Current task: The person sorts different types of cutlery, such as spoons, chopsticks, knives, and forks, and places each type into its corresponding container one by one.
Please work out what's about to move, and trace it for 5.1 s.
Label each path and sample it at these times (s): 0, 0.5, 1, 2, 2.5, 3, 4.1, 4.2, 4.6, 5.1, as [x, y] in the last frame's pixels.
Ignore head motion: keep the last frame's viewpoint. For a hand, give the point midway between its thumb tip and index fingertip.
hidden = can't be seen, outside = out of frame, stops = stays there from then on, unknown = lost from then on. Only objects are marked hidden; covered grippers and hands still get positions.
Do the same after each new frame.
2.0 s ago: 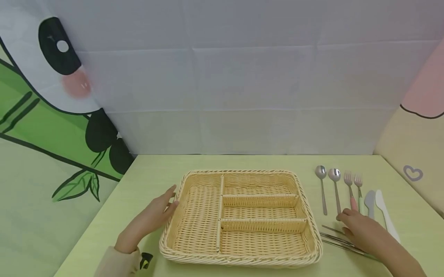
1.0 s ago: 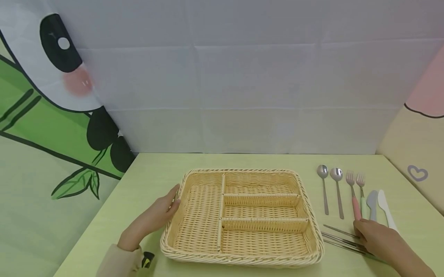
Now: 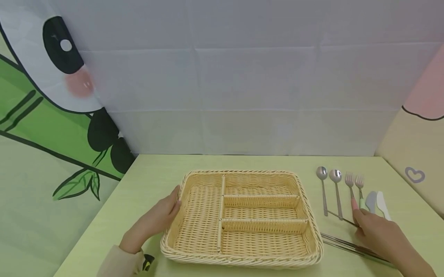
green-handled metal chopstick: [356, 225] [347, 213] [335, 205] [290, 209] [271, 209] [263, 209] [249, 203] [245, 200] [227, 186] [192, 178]
left hand: [175, 192] [172, 187] [191, 183] [228, 191] [240, 192] [245, 192] [229, 180] [225, 179] [205, 167] [174, 161]
right hand: [347, 217] [345, 216] [329, 208] [286, 203] [268, 204] [262, 206] [263, 209] [266, 210] [288, 209] [325, 216]

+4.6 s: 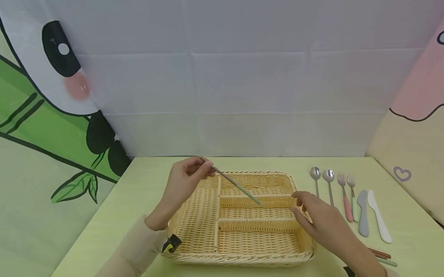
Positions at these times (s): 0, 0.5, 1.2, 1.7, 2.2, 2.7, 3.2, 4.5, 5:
green-handled metal chopstick: [231, 181] [199, 175] [189, 198] [187, 207] [189, 210] [190, 213] stops
brown-handled metal chopstick: [375, 250] [375, 250] [375, 250] [375, 250] [375, 250] [375, 250] [375, 250] [348, 240] [349, 234]
left hand: [206, 165] [176, 160] [177, 173] [185, 181] [189, 184] [191, 194] [193, 201] stops
right hand: [285, 203] [319, 208] [334, 227] [339, 236] [344, 242] [345, 245] [345, 242] [348, 244] [353, 241]

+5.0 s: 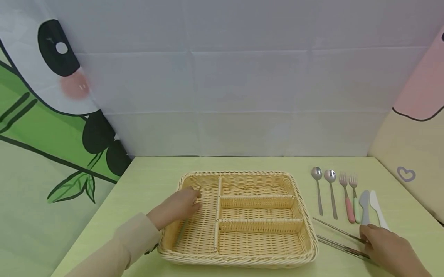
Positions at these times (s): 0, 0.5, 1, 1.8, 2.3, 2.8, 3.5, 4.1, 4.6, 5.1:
brown-handled metal chopstick: [354, 237] [357, 231] [353, 222] [333, 215] [317, 211] [297, 208] [279, 203] [274, 202] [270, 199] [258, 192]
left hand: [196, 201] [196, 199] [203, 196] [226, 196] [241, 198] [251, 198] [258, 194] [257, 189] [256, 187] [245, 177]
right hand: [355, 243] [358, 238] [351, 229] [331, 220] [318, 217] [299, 215] [284, 212] [277, 213] [273, 212] [278, 216]

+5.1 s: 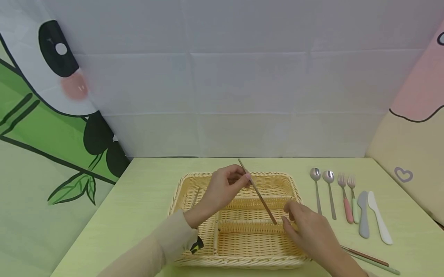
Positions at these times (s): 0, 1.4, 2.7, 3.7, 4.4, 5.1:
brown-handled metal chopstick: [257, 192] [197, 194] [188, 219] [186, 221] [192, 225] [192, 225]
brown-handled metal chopstick: [353, 251] [353, 251] [353, 251] [353, 251] [343, 257] [345, 248]
left hand: [245, 177] [193, 172] [193, 202] [189, 205] [193, 206] [194, 203]
right hand: [277, 216] [329, 228] [346, 251] [349, 255] [351, 256] [357, 253]

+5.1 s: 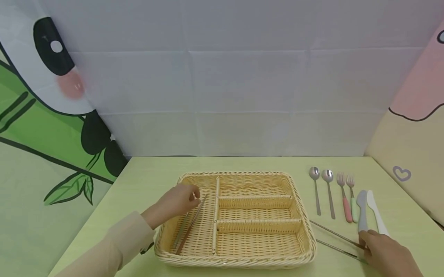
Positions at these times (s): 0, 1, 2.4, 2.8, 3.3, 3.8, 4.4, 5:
brown-handled metal chopstick: [350, 241] [347, 224] [297, 209] [286, 206] [278, 207] [273, 207] [268, 205] [260, 203]
left hand: [195, 201] [204, 196] [236, 198] [247, 198] [254, 197] [253, 194] [252, 192] [247, 188]
right hand: [355, 248] [350, 234] [302, 217] [291, 215] [283, 216] [278, 217] [272, 217] [275, 219]

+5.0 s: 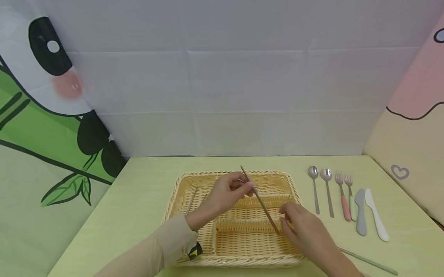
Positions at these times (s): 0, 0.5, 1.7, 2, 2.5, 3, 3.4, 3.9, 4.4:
brown-handled metal chopstick: [260, 200] [247, 187] [200, 190] [194, 196] [190, 209] [190, 215] [192, 217] [191, 222] [191, 222]
left hand: [247, 185] [234, 173] [198, 169] [195, 176] [193, 186] [194, 194] [195, 200] [195, 201] [195, 213]
right hand: [275, 215] [286, 216] [325, 225] [329, 227] [335, 235] [337, 241] [340, 245] [342, 251] [348, 256]

